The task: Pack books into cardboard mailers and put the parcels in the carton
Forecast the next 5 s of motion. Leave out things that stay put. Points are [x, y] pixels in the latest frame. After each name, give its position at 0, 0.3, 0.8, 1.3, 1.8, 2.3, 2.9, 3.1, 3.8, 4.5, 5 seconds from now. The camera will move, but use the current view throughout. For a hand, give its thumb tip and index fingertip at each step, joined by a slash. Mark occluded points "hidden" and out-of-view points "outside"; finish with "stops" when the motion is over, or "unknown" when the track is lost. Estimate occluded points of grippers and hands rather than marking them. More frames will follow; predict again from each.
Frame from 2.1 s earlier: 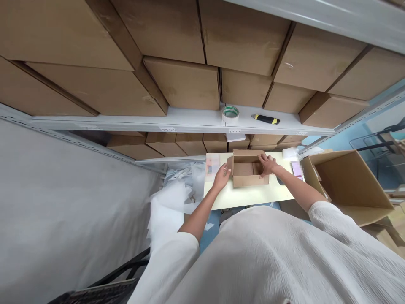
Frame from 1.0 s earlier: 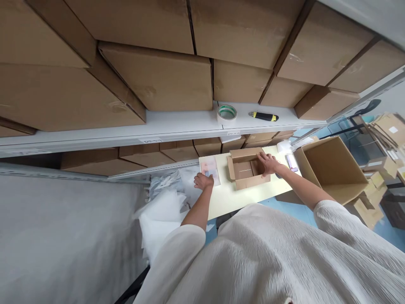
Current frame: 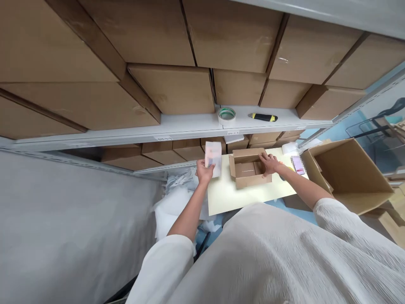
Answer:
pink book in white wrapping: [213, 158] [245, 153] [260, 170] [260, 170] [260, 170] [260, 170] hidden hidden hidden hidden hidden
orange and blue tape dispenser: hidden [288, 171] [288, 171] [288, 171] [288, 171] [288, 171] [288, 171] [288, 171] [287, 171] [278, 156] [261, 158]
left hand: [213, 165]/[206, 161] [234, 160]/[231, 156] [243, 161]/[244, 159] [228, 172]/[229, 163] [238, 181]/[239, 172] [237, 172]/[231, 163] [245, 173]/[245, 165] [246, 174]/[245, 166] stops
right hand: [261, 178]/[258, 154] [262, 178]/[259, 154] [268, 173]/[269, 154] [275, 156]/[273, 152] [266, 163]/[267, 152] [265, 151]/[264, 145] [263, 165]/[261, 159] [272, 167]/[272, 160] [279, 174]/[281, 172] [281, 158]/[276, 155] [262, 163]/[263, 158]

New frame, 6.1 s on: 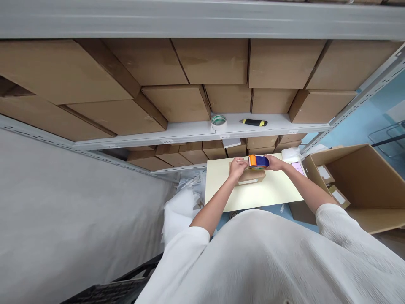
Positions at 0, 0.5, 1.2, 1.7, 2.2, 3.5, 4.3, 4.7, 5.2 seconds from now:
orange and blue tape dispenser: [258, 161] [253, 164] [250, 163] [249, 164] [250, 165] [283, 163] [269, 167] [271, 170] [277, 163]
left hand: [249, 163]/[243, 160] [240, 166]/[235, 162] [221, 171]/[214, 170] [232, 171]/[226, 172] [230, 172]/[229, 168] [237, 178]/[236, 164] stops
right hand: [264, 170]/[264, 162] [262, 170]/[260, 164] [261, 168]/[259, 162] [260, 169]/[258, 164] [260, 170]/[258, 164] [294, 167]/[289, 162] [275, 171]/[272, 163] [275, 178]/[274, 169] [281, 166]/[282, 168]

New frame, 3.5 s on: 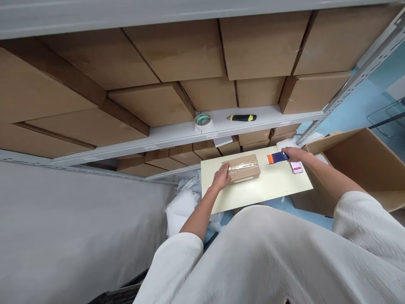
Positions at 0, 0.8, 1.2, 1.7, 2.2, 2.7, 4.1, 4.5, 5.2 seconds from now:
orange and blue tape dispenser: [278, 157] [264, 162] [267, 165] [271, 159] [227, 126] [230, 121] [229, 116] stops
left hand: [231, 177]/[229, 163] [231, 177]/[230, 163] [232, 177]/[231, 164] [232, 177]/[232, 164] [232, 178]/[233, 166] [231, 178]/[233, 166] [234, 180]/[233, 168] [248, 176]/[252, 167] [275, 161]/[274, 155]
right hand: [289, 160]/[284, 156] [270, 166]/[267, 158] [271, 173]/[269, 164] [276, 162]/[277, 163] [235, 133]/[233, 126] [236, 126]/[234, 121] [253, 174]/[258, 163] [272, 171]/[276, 165] [281, 159]/[278, 153]

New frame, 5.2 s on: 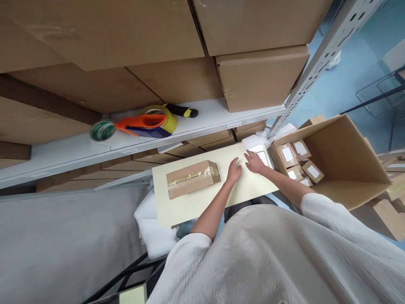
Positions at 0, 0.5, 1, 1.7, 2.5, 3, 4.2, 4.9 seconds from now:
white shipping label: hidden hidden hidden [258, 142] [257, 141] [258, 141] [251, 143] [241, 147]
white label roll with backing strip: [254, 142] [254, 142] [257, 140] [261, 140] [261, 138] [262, 137] [262, 140] [259, 141]
left hand: [239, 166]/[239, 157] [239, 168]/[238, 161] [241, 165]/[241, 159] [254, 143]/[253, 138] [255, 145]/[254, 139] [257, 145]/[255, 139] [242, 149]/[243, 147] [232, 152]/[231, 151]
right hand: [246, 162]/[244, 154] [243, 154]/[243, 147] [247, 153]/[244, 146] [259, 139]/[256, 138] [259, 142]/[256, 141] [259, 142]/[257, 140] [258, 152]/[264, 142] [258, 150]/[264, 143]

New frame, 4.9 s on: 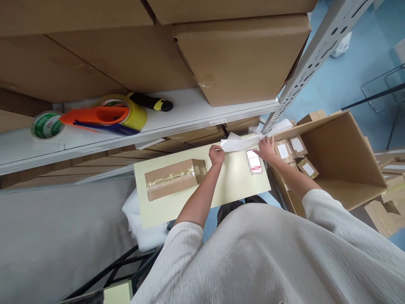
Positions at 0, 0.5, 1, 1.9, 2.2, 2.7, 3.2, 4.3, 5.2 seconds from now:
white shipping label: [231, 145] [220, 149] [224, 149] [211, 155] [190, 167] [167, 182] [169, 181] [169, 183] [182, 181]
left hand: [221, 150]/[220, 149] [216, 152]/[215, 149] [218, 154]/[217, 150] [204, 160]/[203, 155] [176, 173]/[174, 168] [153, 184]/[148, 178] [157, 188]/[155, 180] [161, 194]/[171, 182] [177, 200]/[179, 173]
right hand: [250, 149]/[257, 141] [256, 145]/[258, 140] [237, 154]/[237, 144] [223, 163]/[223, 154] [203, 167]/[207, 167] [176, 182]/[179, 174] [183, 176]/[180, 166] [171, 195]/[173, 177] [194, 192]/[197, 174]

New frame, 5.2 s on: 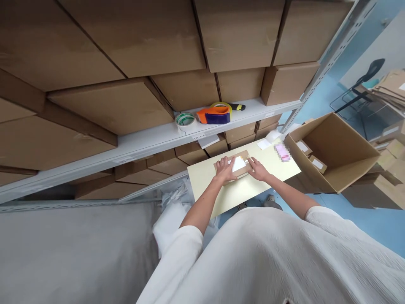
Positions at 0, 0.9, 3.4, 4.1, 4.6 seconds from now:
small cardboard mailer box: [234, 166] [306, 171] [313, 174] [317, 172] [323, 173]
white shipping label: [237, 164] [311, 171] [313, 174] [318, 172] [323, 174]
left hand: [235, 179]/[234, 158] [298, 182]/[310, 164] [306, 179]/[306, 179] [306, 169]/[306, 169] [315, 162]/[314, 159]
right hand: [248, 171]/[247, 158] [312, 185]/[314, 161] [308, 176]/[308, 179] [315, 175]/[312, 174] [324, 169]/[319, 166]

